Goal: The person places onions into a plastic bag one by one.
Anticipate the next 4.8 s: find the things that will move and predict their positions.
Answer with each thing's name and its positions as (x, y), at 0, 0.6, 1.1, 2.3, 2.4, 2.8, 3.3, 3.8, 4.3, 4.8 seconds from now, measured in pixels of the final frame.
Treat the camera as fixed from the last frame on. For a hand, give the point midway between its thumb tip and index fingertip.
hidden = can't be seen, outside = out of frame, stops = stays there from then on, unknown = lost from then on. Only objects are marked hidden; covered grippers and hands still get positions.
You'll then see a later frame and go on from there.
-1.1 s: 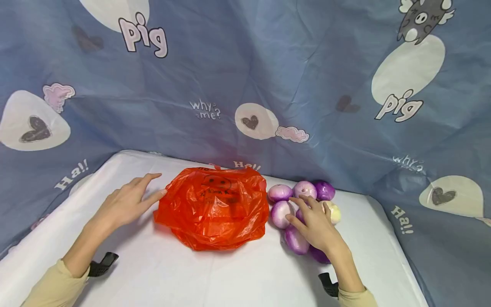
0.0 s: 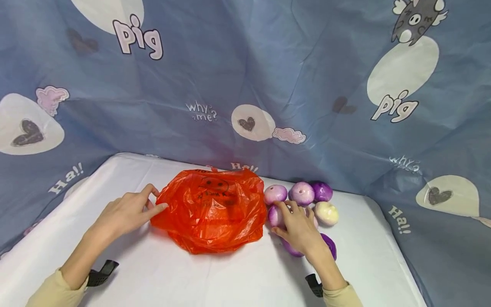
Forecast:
purple onion with pale underside: (278, 216) (278, 215) (281, 210) (243, 200) (235, 201) (211, 208) (206, 211) (210, 212) (208, 216) (211, 217)
right hand: (269, 216) (269, 215) (272, 208) (232, 203) (224, 203) (201, 211) (199, 211) (201, 217) stops

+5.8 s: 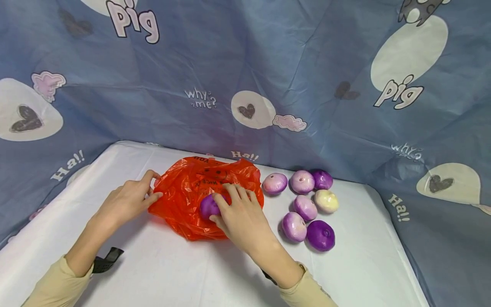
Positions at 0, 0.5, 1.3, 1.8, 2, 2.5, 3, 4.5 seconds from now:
pale purple onion: (275, 183) (275, 183) (275, 183) (271, 183) (272, 183) (271, 183) (271, 182) (266, 171)
right hand: (208, 206) (236, 199) (262, 184) (267, 181) (264, 180) (260, 183) (262, 187) (258, 173)

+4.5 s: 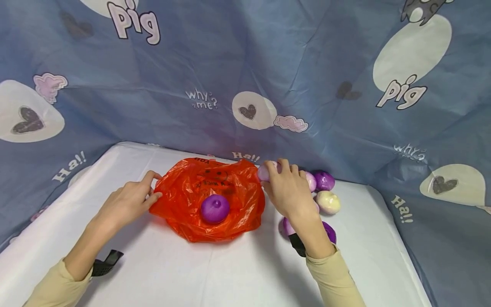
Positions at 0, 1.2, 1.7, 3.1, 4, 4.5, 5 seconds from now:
pale purple onion: (267, 172) (237, 171) (213, 178) (204, 184) (213, 186) stops
right hand: (259, 174) (227, 174) (203, 183) (196, 188) (202, 189) (260, 183) (288, 200)

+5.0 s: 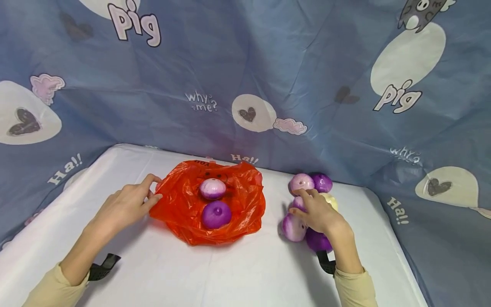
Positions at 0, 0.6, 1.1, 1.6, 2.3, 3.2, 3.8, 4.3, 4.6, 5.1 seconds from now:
pale purple onion: (300, 206) (299, 205) (297, 206) (299, 206) (291, 195) (268, 188) (245, 190) (213, 197) (200, 199) (195, 200)
right hand: (287, 202) (291, 202) (289, 200) (290, 202) (282, 194) (262, 187) (239, 192) (207, 199) (193, 203) (193, 205)

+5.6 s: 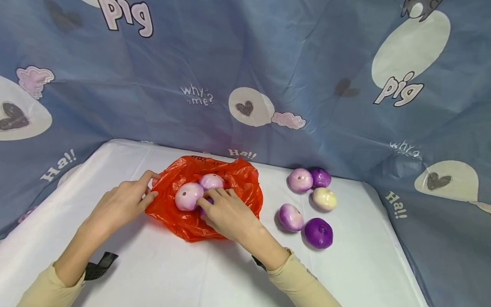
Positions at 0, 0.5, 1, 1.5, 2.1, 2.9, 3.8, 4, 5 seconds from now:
white onion: (324, 200) (324, 200) (324, 200) (324, 200) (324, 196) (324, 197) (319, 186) (300, 189) (227, 194)
right hand: (197, 209) (205, 206) (237, 190) (274, 188) (314, 191) (315, 196) (310, 187) (292, 190) (221, 197)

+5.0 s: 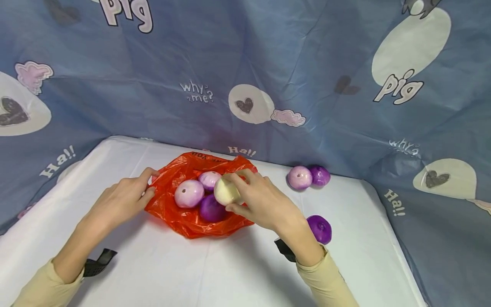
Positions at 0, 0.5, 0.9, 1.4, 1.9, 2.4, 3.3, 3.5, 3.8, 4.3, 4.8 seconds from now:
white onion: (227, 191) (205, 193) (218, 189) (228, 188) (230, 192) stops
right hand: (221, 194) (201, 196) (211, 192) (221, 188) (224, 194) (247, 181) (295, 176) (294, 177) (293, 179) stops

